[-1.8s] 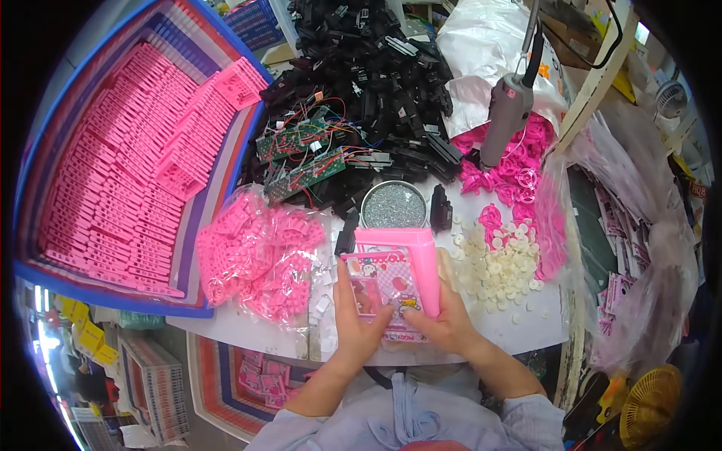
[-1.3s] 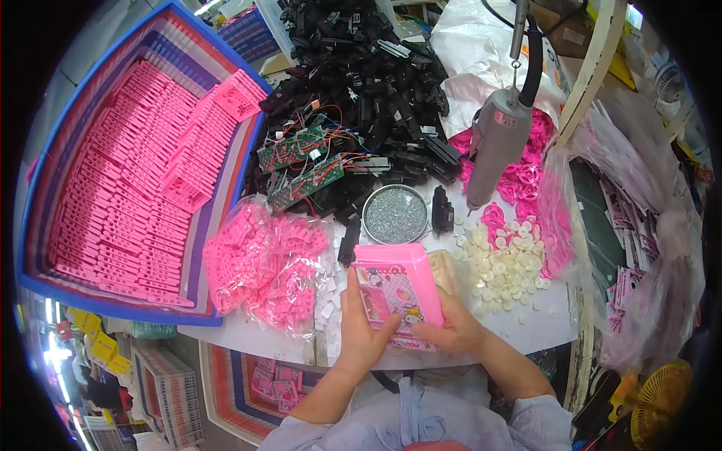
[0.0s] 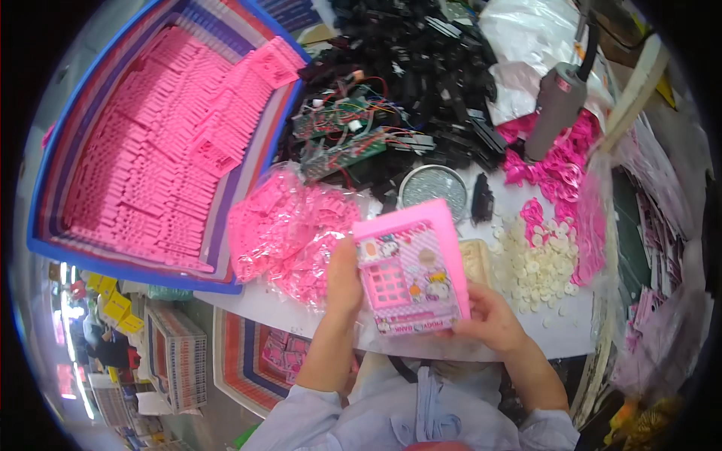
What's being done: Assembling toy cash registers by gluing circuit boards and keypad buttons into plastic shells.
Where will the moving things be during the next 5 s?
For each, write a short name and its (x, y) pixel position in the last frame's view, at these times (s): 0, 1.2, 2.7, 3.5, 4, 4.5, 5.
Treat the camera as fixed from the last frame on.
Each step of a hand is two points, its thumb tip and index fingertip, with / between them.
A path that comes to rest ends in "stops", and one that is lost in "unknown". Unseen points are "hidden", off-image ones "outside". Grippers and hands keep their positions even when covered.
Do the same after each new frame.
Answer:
pink plastic toy shell: (412, 267) (396, 269) (449, 298) (448, 288) stops
printed cartoon faceplate card: (406, 280) (386, 278) hidden hidden hidden hidden hidden
small cream plastic disc: hidden hidden hidden hidden (525, 286) (464, 322) hidden
left hand: (343, 243)/(365, 236) (338, 258)/(360, 242) (405, 334)/(417, 325) (444, 337)/(453, 302) (462, 322)/(464, 307) (459, 332)/(455, 329) (452, 327)/(453, 308)
right hand: (451, 325)/(443, 285) (431, 332)/(430, 303) (483, 296)/(473, 258) (513, 285)/(510, 273) (503, 288)/(504, 279) (472, 327)/(472, 316) (472, 294)/(471, 283)

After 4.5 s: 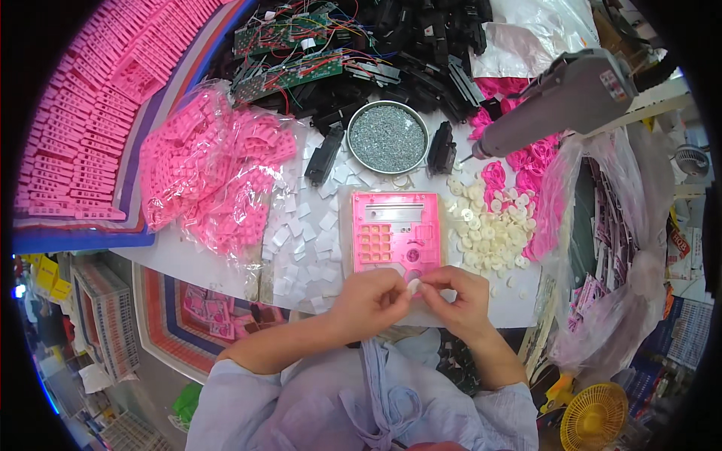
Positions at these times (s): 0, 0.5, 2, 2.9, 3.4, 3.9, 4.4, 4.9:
gray electric screwdriver: (555, 104) (555, 104) (546, 259) (533, 284) (467, 285) (580, 198) (574, 204) (566, 26)
small cream plastic disc: (414, 286) hidden hidden hidden hidden (412, 259) stops
left hand: (407, 297)/(402, 293) (397, 289)/(399, 267) (411, 246)/(415, 243) (416, 281)/(411, 265) (403, 289)/(407, 268) (325, 192)/(323, 177) (278, 152)/(280, 139) (312, 216)/(320, 208)
right hand: (422, 292)/(424, 280) (421, 253)/(422, 241) (491, 269)/(492, 224) (474, 293)/(477, 258) (416, 271)/(423, 267) (541, 199)/(539, 167) (514, 203)/(514, 177) (458, 254)/(472, 228)

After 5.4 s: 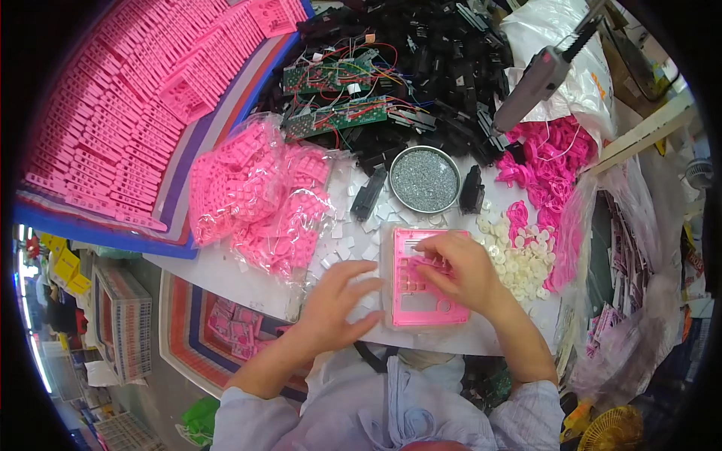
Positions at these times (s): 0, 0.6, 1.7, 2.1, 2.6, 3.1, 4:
brown square circuit board with wires: hidden hidden hidden hidden hidden (377, 216) (352, 252)
left hand: (373, 302)/(379, 283) (398, 311)/(405, 294) (315, 128)/(295, 125) (312, 109)/(295, 102) (269, 74)/(263, 64) (350, 286)/(367, 278) (336, 251)/(358, 247)
right hand: (419, 271)/(419, 254) (416, 271)/(415, 250) (398, 332)/(403, 271) (397, 331)/(401, 270) (399, 318)/(399, 269) (389, 199)/(374, 193) (409, 279)/(401, 272)

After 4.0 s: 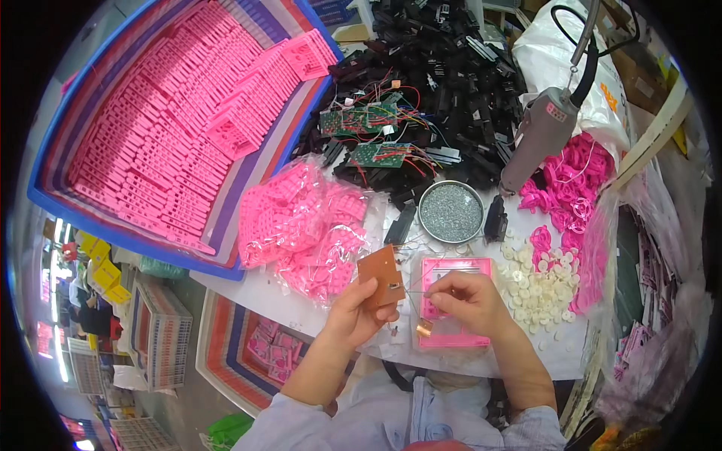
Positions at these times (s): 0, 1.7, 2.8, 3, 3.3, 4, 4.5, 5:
gray electric screwdriver: (540, 138) (540, 138) (540, 138) (540, 138) (540, 138) (540, 138) (540, 138) (518, 259)
brown square circuit board with wires: (381, 277) (449, 326) (443, 298) stops
left hand: (367, 276)/(388, 273) (429, 371)/(437, 335) (436, 357)/(438, 318) (431, 353)/(435, 323) (437, 220)/(435, 216) (454, 207)/(445, 207) (443, 308)/(438, 302) (453, 314)/(455, 299)
right hand: (432, 302)/(426, 296) (457, 331)/(445, 305) (447, 332)/(445, 298) (448, 337)/(443, 302) (445, 333)/(442, 302) (446, 330)/(444, 300) (568, 274)/(587, 246) (480, 281)/(483, 255)

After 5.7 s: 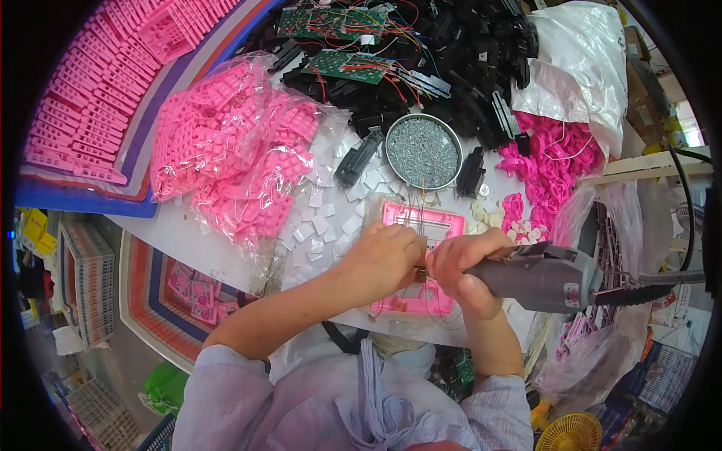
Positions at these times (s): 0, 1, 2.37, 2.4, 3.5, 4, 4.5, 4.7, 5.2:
gray electric screwdriver: (525, 277) (507, 259) (502, 295) (499, 297) (516, 306) (468, 255) (530, 218) (592, 180) (592, 180)
left hand: (411, 271)/(423, 251) (400, 297)/(399, 282) (417, 156)/(414, 157) (417, 156)/(415, 158) (395, 288)/(394, 277) (390, 297)/(393, 281) (373, 318)/(373, 292) (349, 304)/(356, 283) (371, 284)/(376, 278)
right hand: (457, 283)/(467, 261) (440, 254)/(456, 238) (438, 299)/(450, 276) (434, 300)/(447, 277) (456, 322)/(463, 291) (400, 257)/(417, 239) (452, 229)/(471, 181) (471, 250)/(499, 211) (405, 284)/(405, 279)

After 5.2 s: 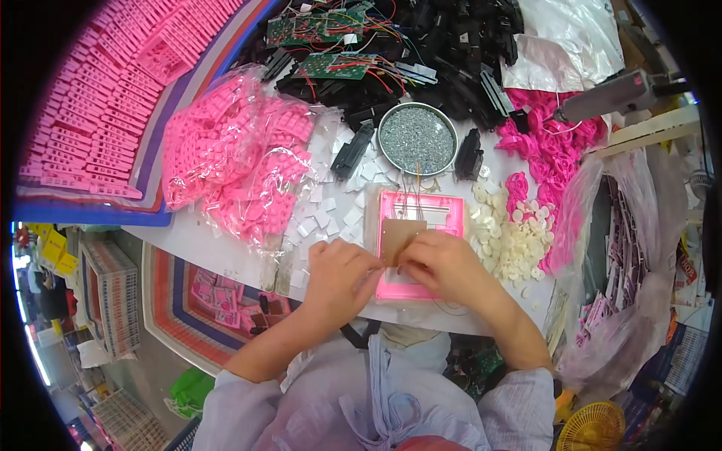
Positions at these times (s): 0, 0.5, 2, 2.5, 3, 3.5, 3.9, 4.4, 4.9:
left hand: (374, 274)/(378, 267) (387, 268)/(391, 261) (386, 268)/(384, 266) (396, 273)/(396, 269) (394, 275)/(394, 268) (402, 260)/(399, 264) (396, 272)/(401, 263) (391, 283)/(400, 276) (393, 281)/(400, 275)
right hand: (408, 272)/(408, 266) (405, 262)/(412, 259) (405, 263)/(410, 254) (407, 277)/(409, 264) (407, 278)/(410, 271) (401, 286)/(406, 276) (411, 292)/(416, 286) (403, 301)/(401, 286) (400, 302)/(396, 284)

